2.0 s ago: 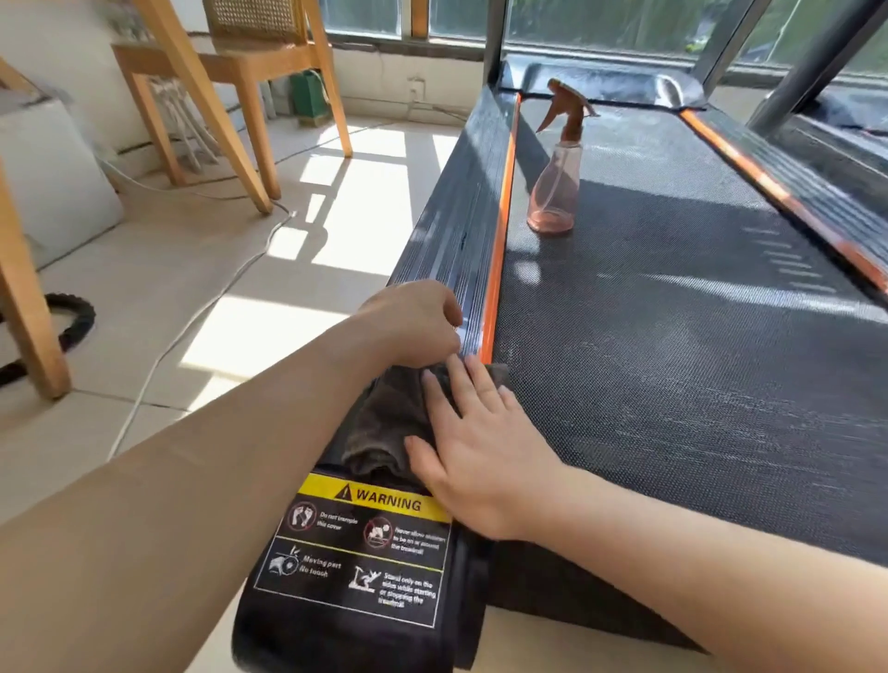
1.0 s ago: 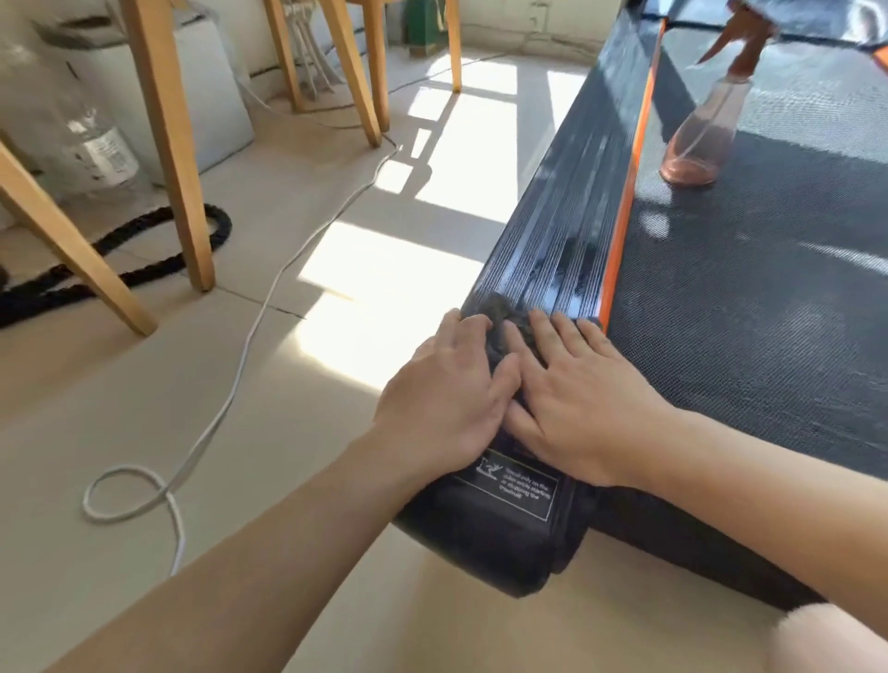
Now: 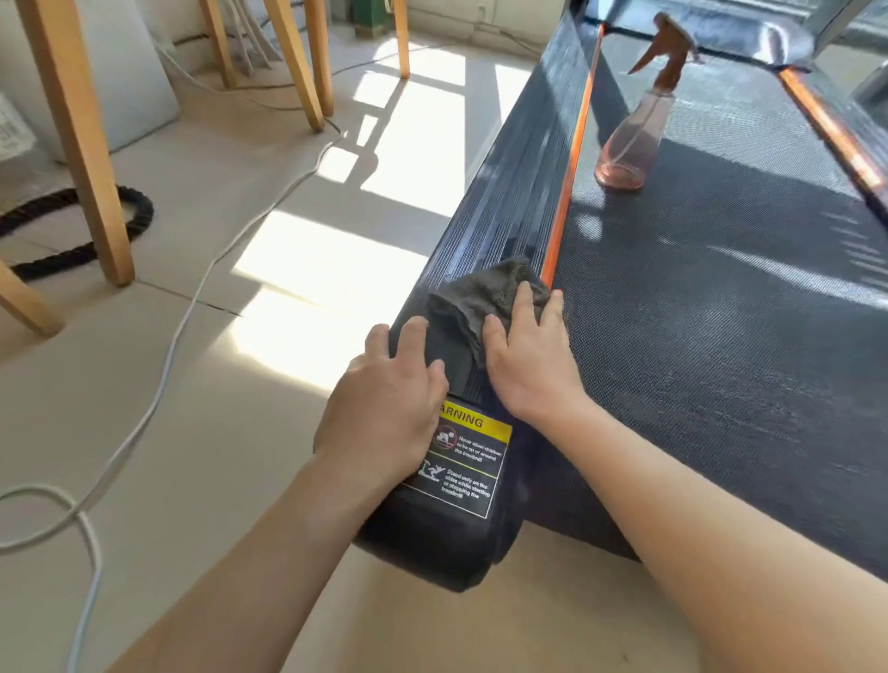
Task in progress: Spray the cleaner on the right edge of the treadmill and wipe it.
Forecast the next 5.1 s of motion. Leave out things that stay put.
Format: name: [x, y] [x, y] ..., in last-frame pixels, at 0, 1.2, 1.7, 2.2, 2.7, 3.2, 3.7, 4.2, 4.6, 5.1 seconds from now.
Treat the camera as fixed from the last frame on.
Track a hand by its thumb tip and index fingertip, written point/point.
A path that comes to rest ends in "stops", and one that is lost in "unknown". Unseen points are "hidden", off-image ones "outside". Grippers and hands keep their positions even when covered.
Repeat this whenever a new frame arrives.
dark gray cleaning cloth: [488, 298] [541, 468] [489, 495] [484, 492] [540, 452] [633, 470] [730, 488] [742, 561] outside outside
left hand: [439, 362]/[420, 323] [479, 370]/[498, 340] [461, 361]/[453, 331] [457, 359]/[457, 333] [465, 358]/[480, 335] [589, 456]/[601, 453] [659, 529]/[696, 485] [730, 569]/[755, 518] outside outside
right hand: [488, 315]/[524, 281] [526, 452]/[542, 473] [476, 529]/[512, 463] [471, 534]/[506, 452] [567, 504]/[590, 441] [603, 488]/[579, 462] [738, 530]/[760, 490] [793, 555]/[739, 502] outside outside

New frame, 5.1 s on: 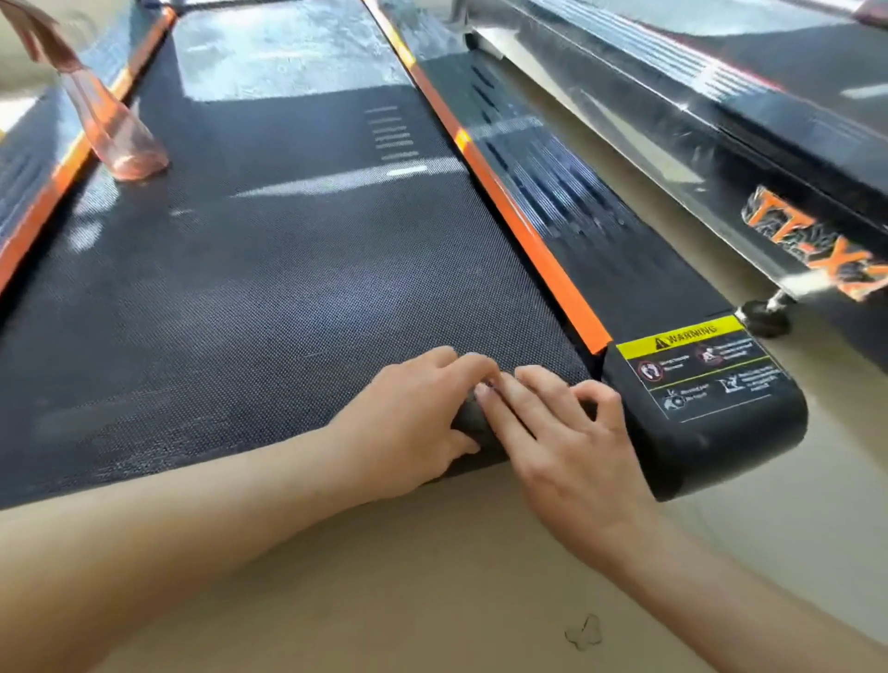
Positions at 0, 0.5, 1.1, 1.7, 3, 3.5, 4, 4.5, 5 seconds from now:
dark gray cleaning cloth: [476, 420] [539, 410] [533, 355] [510, 474] [491, 409] [442, 418] [171, 481] [47, 389] outside
left hand: [483, 445]/[500, 373] [535, 423]/[530, 399] [510, 279]/[523, 274] [501, 439]/[498, 428] [474, 413]/[466, 409] [424, 397]/[407, 390] [147, 470]/[124, 450] [22, 372]/outside outside
right hand: [525, 413]/[491, 386] [584, 416]/[574, 405] [538, 272]/[536, 251] [515, 463]/[518, 443] [508, 426]/[491, 395] [457, 442]/[469, 398] [193, 479]/[166, 409] [69, 388]/[56, 336] outside/[24, 438]

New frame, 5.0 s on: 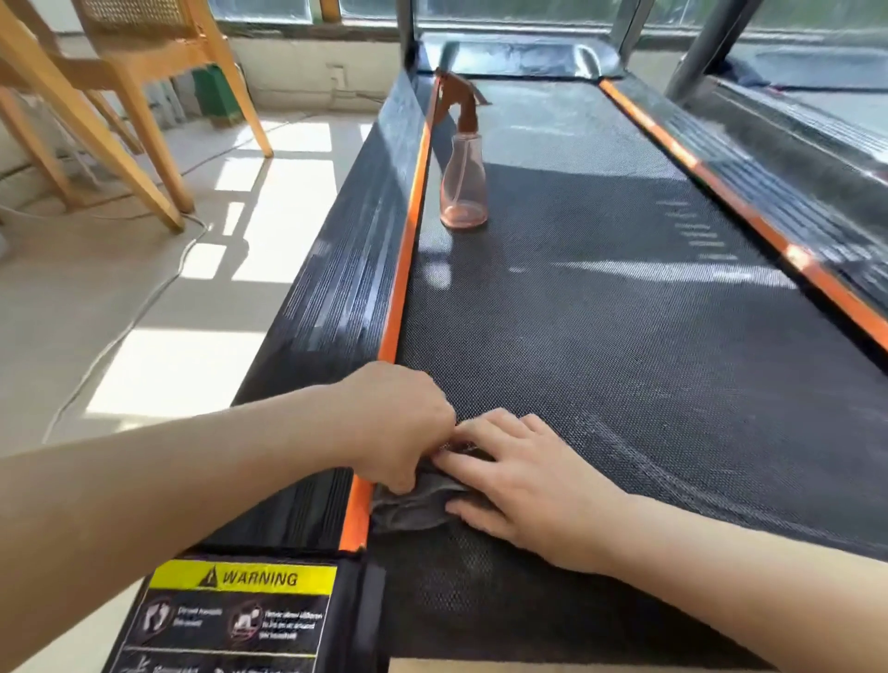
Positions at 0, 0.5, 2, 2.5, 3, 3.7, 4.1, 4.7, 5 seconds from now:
dark gray cleaning cloth: [423, 497] [426, 326] [275, 409] [227, 476] [105, 595] [329, 357] [476, 439] outside outside
left hand: [409, 465]/[404, 436] [416, 339]/[433, 312] [257, 415]/[252, 403] [204, 603]/[172, 501] [72, 590]/[106, 535] [316, 341]/[315, 334] [466, 386]/[461, 375] outside outside
right hand: [451, 506]/[444, 469] [437, 335]/[447, 304] [296, 407]/[249, 382] [247, 450]/[217, 424] [72, 595]/[81, 565] [328, 354]/[331, 337] [459, 399]/[475, 389] outside outside

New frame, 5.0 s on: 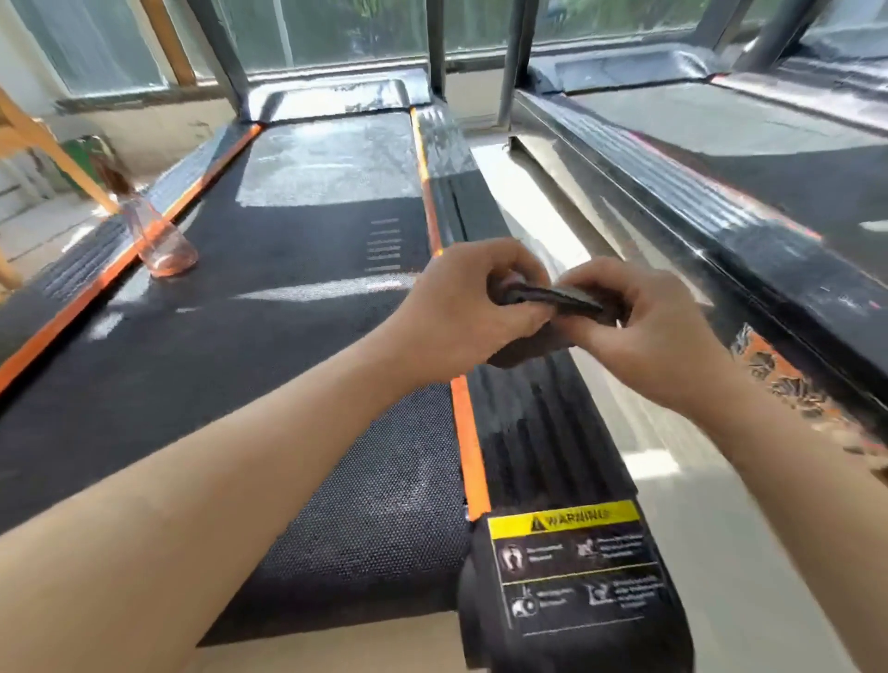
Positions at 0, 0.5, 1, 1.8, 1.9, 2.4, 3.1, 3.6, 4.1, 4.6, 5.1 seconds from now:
dark gray cleaning cloth: [544, 316] [609, 447] [559, 344] [630, 444] [622, 429] [587, 367] [550, 302] [544, 284] [511, 228] [492, 176] [473, 146]
left hand: [542, 315]/[544, 299] [633, 421]/[609, 450] [574, 323]/[566, 298] [649, 437]/[602, 445] [638, 406]/[593, 418] [590, 323]/[578, 331] [578, 304]/[558, 292] [549, 293]/[546, 280] [514, 235]/[518, 224] [497, 163]/[493, 170] [474, 148]/[472, 133]
right hand: [558, 329]/[550, 310] [644, 421]/[604, 390] [562, 325]/[537, 341] [602, 439]/[568, 458] [597, 422]/[574, 438] [576, 334]/[537, 352] [553, 304]/[547, 325] [542, 277]/[540, 305] [508, 221]/[508, 242] [488, 178]/[489, 194] [471, 147]/[474, 161]

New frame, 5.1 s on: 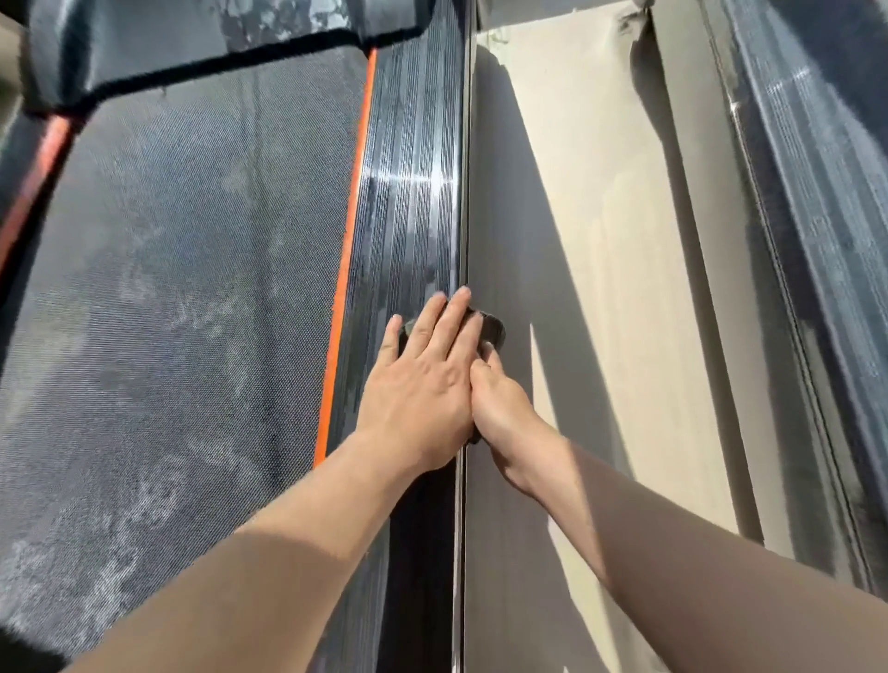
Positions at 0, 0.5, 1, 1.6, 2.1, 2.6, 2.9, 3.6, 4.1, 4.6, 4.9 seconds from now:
dark gray cleaning cloth: [475, 336] [480, 143] [471, 53] [394, 5] [407, 51] [401, 246] [410, 387] outside outside outside outside
left hand: [469, 379]/[472, 304] [468, 171]/[476, 105] [452, 96]/[451, 32] [373, 57]/[354, 7] [397, 99]/[387, 68] [388, 320]/[364, 278] [396, 473]/[368, 414] outside outside outside unknown
right hand: [466, 350]/[485, 336] [473, 152]/[486, 153] [454, 68]/[472, 46] [367, 42]/[377, 3] [395, 96]/[403, 54] [386, 310]/[386, 251] [395, 458]/[393, 382] outside outside outside outside

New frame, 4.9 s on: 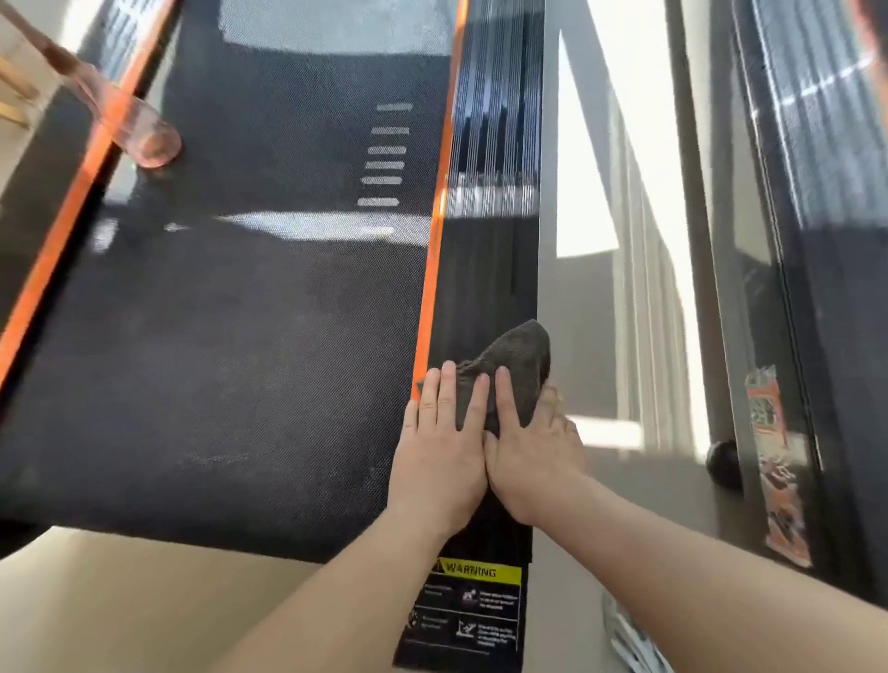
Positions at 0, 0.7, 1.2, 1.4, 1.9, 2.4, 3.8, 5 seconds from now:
dark gray cleaning cloth: [506, 372] [489, 564] [265, 538] [98, 509] outside outside [92, 100] outside
left hand: [482, 426]/[476, 367] [437, 610]/[462, 562] [234, 585]/[247, 570] [67, 548]/[90, 519] outside outside [82, 108]/[93, 78] outside
right hand: [484, 421]/[511, 361] [466, 628]/[487, 558] [259, 613]/[270, 527] [103, 579]/[117, 499] outside outside [67, 109]/[113, 102] outside

